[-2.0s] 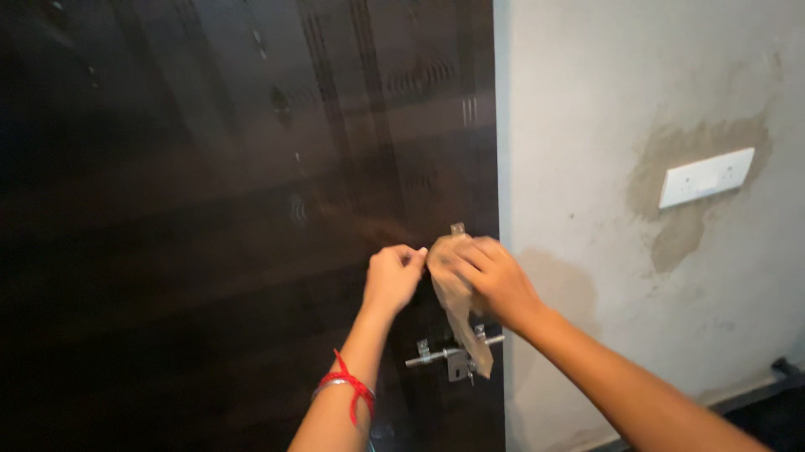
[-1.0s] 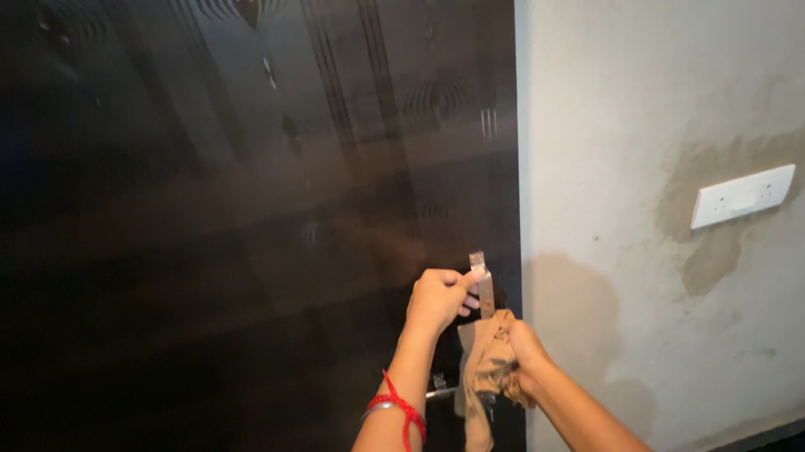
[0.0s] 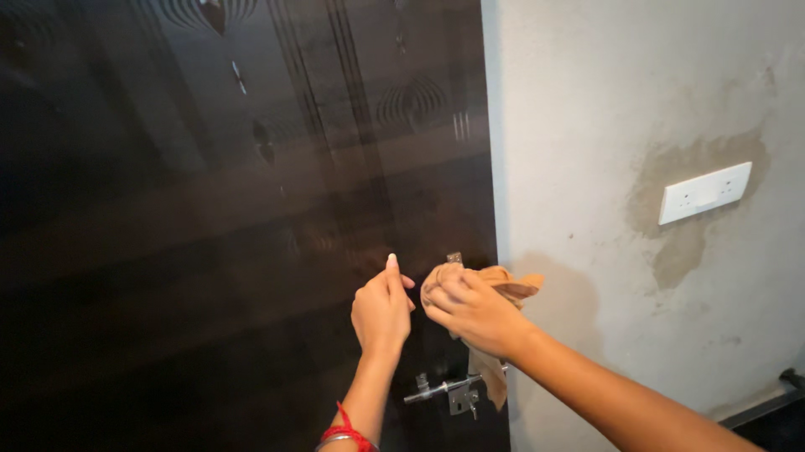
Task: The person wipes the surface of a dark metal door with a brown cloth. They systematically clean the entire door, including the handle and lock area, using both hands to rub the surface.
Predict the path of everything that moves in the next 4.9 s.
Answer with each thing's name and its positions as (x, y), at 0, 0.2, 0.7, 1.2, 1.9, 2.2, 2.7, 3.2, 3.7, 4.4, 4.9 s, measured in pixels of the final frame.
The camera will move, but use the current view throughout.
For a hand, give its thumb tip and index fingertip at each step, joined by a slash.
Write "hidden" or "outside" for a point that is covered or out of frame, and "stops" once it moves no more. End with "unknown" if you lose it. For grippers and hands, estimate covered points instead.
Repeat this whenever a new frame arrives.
brown cloth: (475, 305) (480, 348) (484, 306) (467, 262) (424, 313) (420, 320) (421, 259) (434, 325) (433, 319) (483, 244) (462, 320)
left hand: (394, 259)/(410, 289) (399, 262)/(412, 289) (399, 286)/(404, 303) (393, 283)/(401, 301) (369, 268)/(378, 286) (360, 283)/(369, 301) (370, 286)/(375, 304) (378, 302)/(380, 314) (347, 316)/(349, 331) (430, 263)/(426, 266) (439, 266)/(432, 264)
right hand: (447, 319)/(440, 304) (484, 312)/(489, 286) (479, 319)/(474, 289) (480, 267)/(465, 221) (442, 328)/(420, 289) (438, 325)/(435, 278) (425, 274)/(424, 234) (433, 319)/(450, 279) (413, 308)/(464, 279) (471, 254)/(492, 215) (467, 309)/(460, 282)

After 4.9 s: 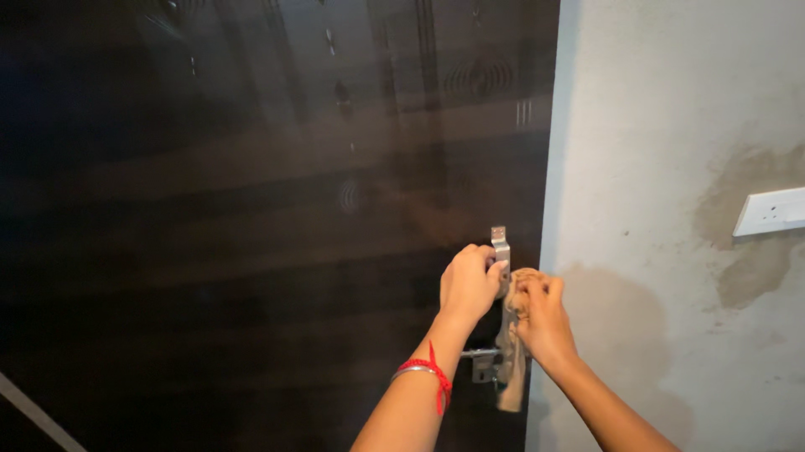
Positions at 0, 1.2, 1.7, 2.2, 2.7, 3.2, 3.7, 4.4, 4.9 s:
brown cloth: (517, 320) (481, 163) (483, 122) (455, 198) (603, 71) (501, 211) (515, 187) (650, 144) (495, 153)
left hand: (503, 262)/(495, 259) (415, 216)/(416, 194) (362, 121)/(334, 53) (364, 137)/(344, 70) (378, 135)/(373, 71) (391, 129)/(397, 73) (422, 137)/(428, 75) (435, 122)/(419, 55) (379, 131)/(353, 71)
right hand: (524, 310)/(521, 281) (478, 176)/(468, 135) (474, 100)/(479, 93) (414, 218)/(411, 183) (550, 72)/(585, 35) (468, 196)/(469, 189) (479, 169)/(479, 134) (661, 96)/(706, 73) (464, 160)/(451, 130)

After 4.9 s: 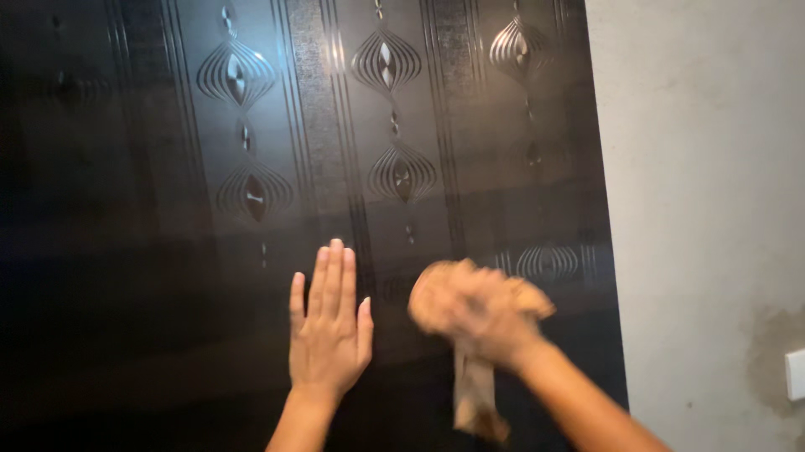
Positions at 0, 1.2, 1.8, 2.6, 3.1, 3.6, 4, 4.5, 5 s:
brown cloth: (475, 316) (447, 194) (388, 295) (153, 361) (299, 236) (462, 127) (395, 270) (306, 107) (252, 258)
left hand: (367, 301)/(345, 252) (261, 298)/(203, 239) (231, 299)/(145, 228) outside (185, 168)/(92, 98) (295, 217)/(196, 133) (259, 257)/(190, 161) (104, 274)/(27, 194) (112, 229)/(58, 162)
right hand: (446, 323)/(433, 296) (414, 197)/(418, 141) (361, 308)/(351, 276) (111, 377)/(113, 355) (258, 276)/(217, 241) (430, 114)/(451, 62) (376, 278)/(342, 223) (272, 87)/(283, 28) (234, 267)/(175, 226)

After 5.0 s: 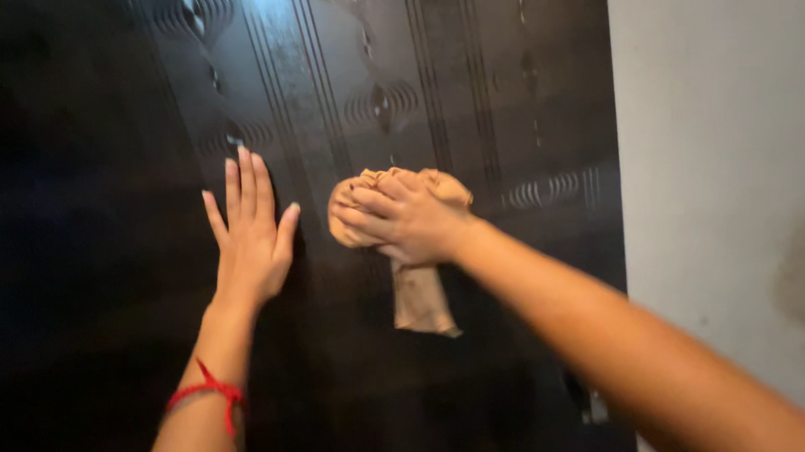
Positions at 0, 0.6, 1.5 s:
brown cloth: (400, 226) (453, 139) (545, 159)
left hand: (296, 208)/(255, 157) (352, 217)/(322, 165) (390, 240)/(328, 211)
right hand: (382, 235)/(345, 203) (424, 142)/(434, 105) (517, 152)/(530, 112)

